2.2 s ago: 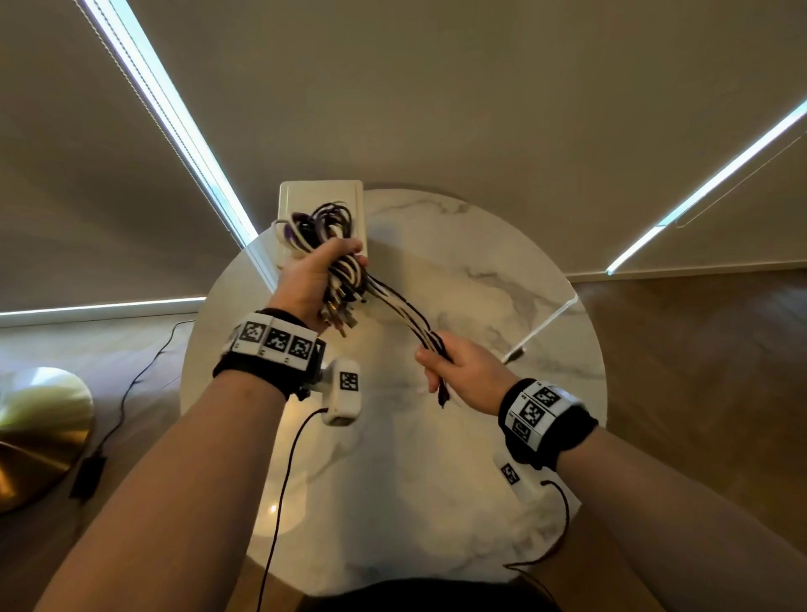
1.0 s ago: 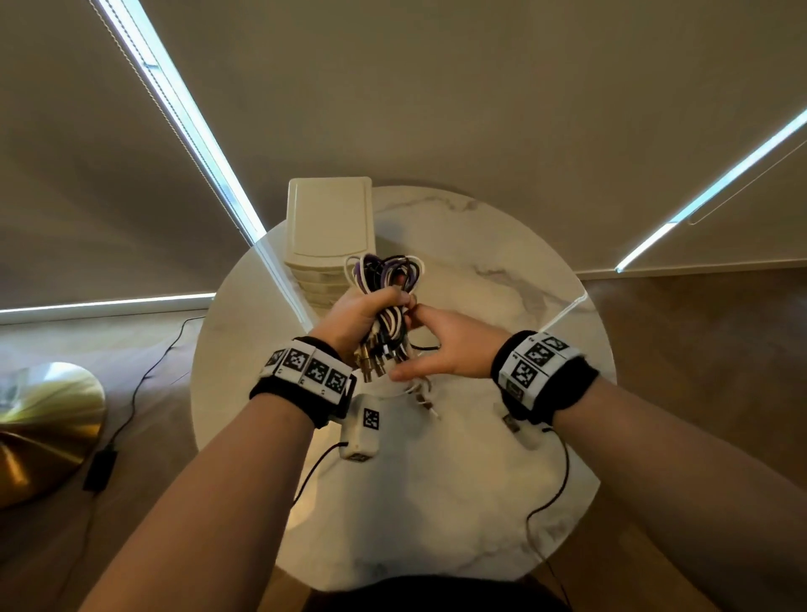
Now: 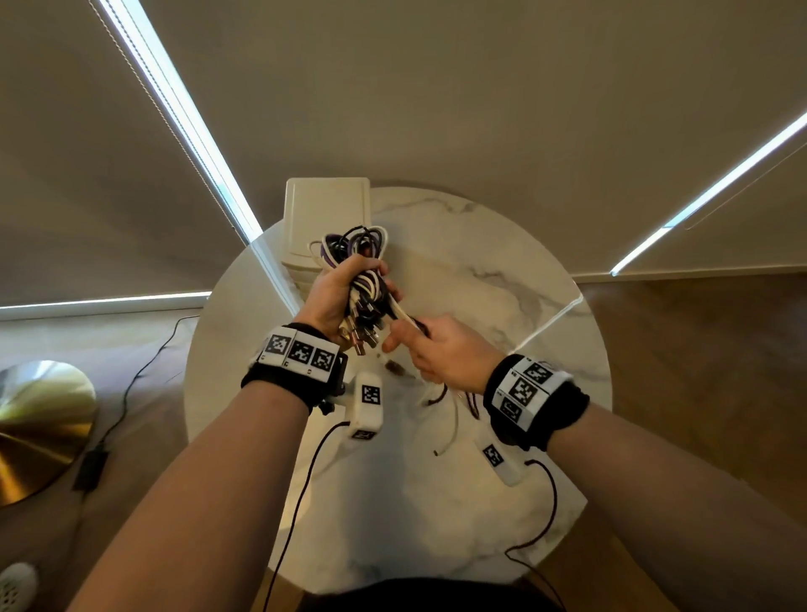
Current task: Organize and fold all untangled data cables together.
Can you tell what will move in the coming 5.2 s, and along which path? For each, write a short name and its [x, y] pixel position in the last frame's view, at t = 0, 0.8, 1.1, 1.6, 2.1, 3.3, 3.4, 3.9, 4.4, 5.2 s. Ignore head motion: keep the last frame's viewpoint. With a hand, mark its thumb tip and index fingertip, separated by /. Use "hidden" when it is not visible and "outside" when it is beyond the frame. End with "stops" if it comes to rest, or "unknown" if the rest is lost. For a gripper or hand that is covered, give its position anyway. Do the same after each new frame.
bundle of black, white and purple data cables: [363, 280] [395, 318] [403, 326] [391, 336] [384, 324] [386, 296] [378, 296] [388, 306] [371, 272] [383, 320]
left hand: [381, 265]/[386, 273] [410, 330]/[424, 335] [423, 356]/[429, 350] [416, 354]/[418, 355] [412, 309]/[417, 318] [408, 280]/[421, 287] [397, 279]/[409, 285] [412, 294]/[428, 286] [386, 247]/[395, 257] [406, 316]/[420, 322]
right hand: [393, 321]/[391, 350] [418, 305]/[417, 304] [423, 320]/[415, 292] [426, 331]/[433, 331] [442, 266]/[430, 302] [411, 280]/[433, 256] [411, 287]/[436, 264] [420, 291]/[416, 328] [380, 354]/[380, 355] [418, 289]/[408, 248]

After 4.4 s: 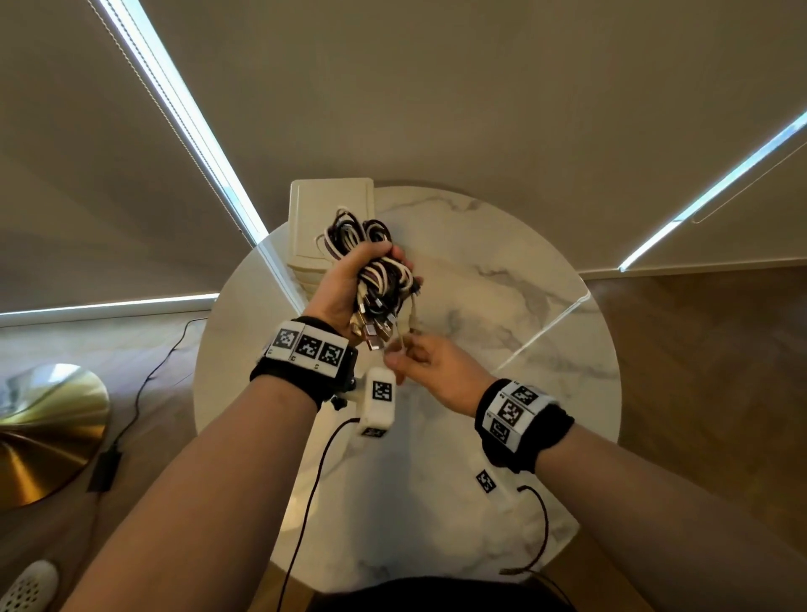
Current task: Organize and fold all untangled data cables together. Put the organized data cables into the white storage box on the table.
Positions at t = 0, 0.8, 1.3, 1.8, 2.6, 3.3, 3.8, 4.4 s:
bundle of black, white and purple data cables: [375, 273] [387, 320] [373, 317] [384, 322] [393, 335] [385, 339] [398, 340] [287, 328]
left hand: [389, 247]/[398, 257] [409, 316]/[424, 321] [402, 307]/[407, 311] [406, 308]/[418, 312] [421, 327]/[433, 330] [409, 329]/[415, 323] [425, 330]/[422, 329] [305, 313]/[306, 316]
right hand: [384, 354]/[385, 355] [422, 289]/[411, 248] [437, 279]/[425, 279] [411, 306]/[414, 301] [425, 312]/[420, 331] [419, 321]/[414, 326] [420, 343]/[405, 334] [352, 317]/[348, 320]

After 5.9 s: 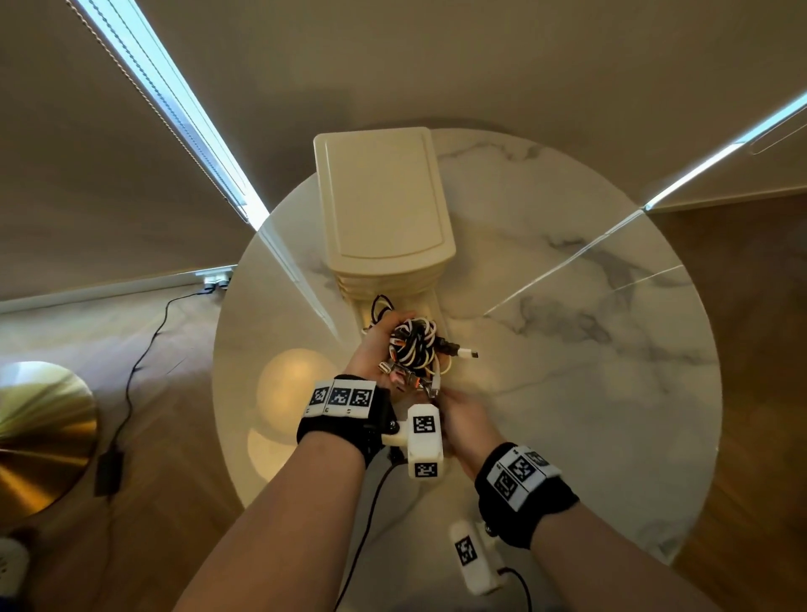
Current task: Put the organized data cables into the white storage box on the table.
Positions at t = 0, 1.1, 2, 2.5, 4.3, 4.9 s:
bundle of black, white and purple data cables: [411, 346] [406, 336] [392, 339] [398, 332] [388, 330] [392, 327]
small translucent storage box drawer: [403, 351] [396, 335] stops
left hand: [417, 319]/[433, 337] [408, 284]/[417, 351] [379, 315]/[399, 333] [384, 298]/[407, 324] [368, 322]/[368, 322] [380, 339]/[376, 310]
right hand: [428, 390]/[415, 401] [400, 356]/[402, 303] [389, 362]/[405, 310] [395, 356]/[398, 318] [379, 359]/[393, 304] [397, 359]/[406, 318]

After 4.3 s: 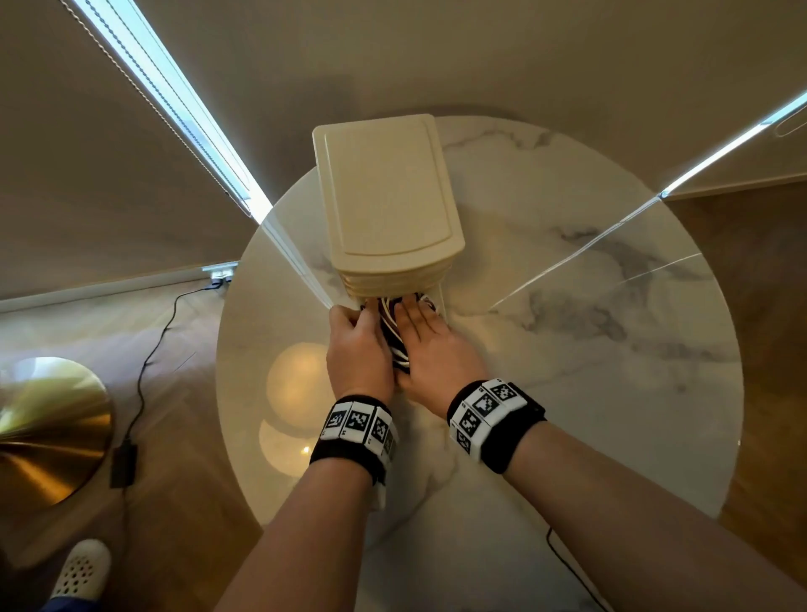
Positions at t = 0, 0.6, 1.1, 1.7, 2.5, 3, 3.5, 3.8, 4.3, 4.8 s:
bundle of black, white and purple data cables: [395, 328] [399, 324] [398, 325] [395, 312] [401, 315] [404, 315] [405, 315] [405, 310] [411, 310] [414, 308]
left hand: [374, 319]/[374, 319] [387, 337]/[382, 307] [348, 229]/[306, 216] [376, 238]/[314, 198] stops
right hand: [386, 357]/[400, 301] [404, 357]/[413, 315] [394, 367]/[394, 327] [399, 333]/[394, 296] [428, 354]/[424, 312] [436, 342]/[429, 327] [404, 365]/[406, 350] [403, 357]/[402, 337] [388, 374]/[375, 336] [397, 373]/[380, 333]

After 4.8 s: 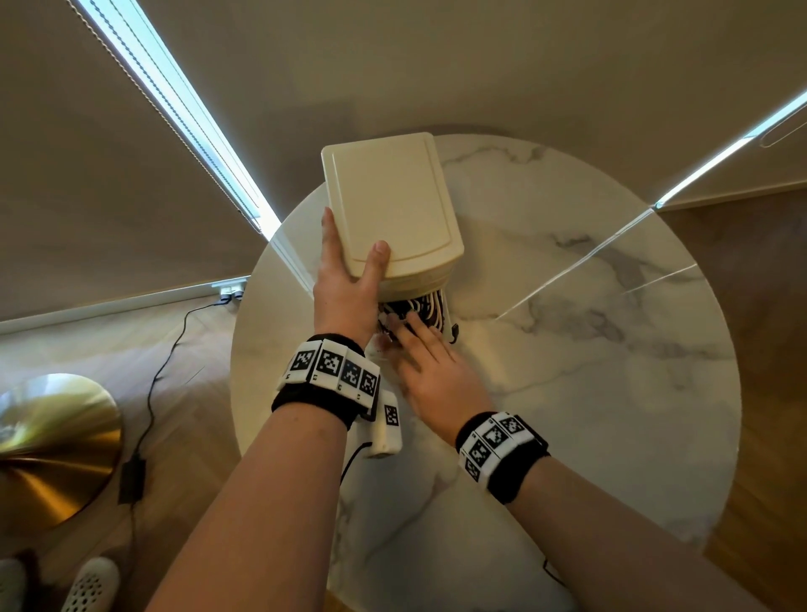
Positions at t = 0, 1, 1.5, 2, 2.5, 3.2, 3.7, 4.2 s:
small translucent storage box drawer: [414, 321] [412, 316] [413, 317] [413, 317] [413, 316] [408, 307] [410, 305] [410, 296]
right hand: [403, 374]/[386, 336] [426, 347]/[397, 329] [473, 324]/[475, 305] [434, 330]/[424, 320] [414, 328]/[416, 331] [419, 314]/[447, 314] [416, 312]/[406, 312] [410, 304]/[402, 309]

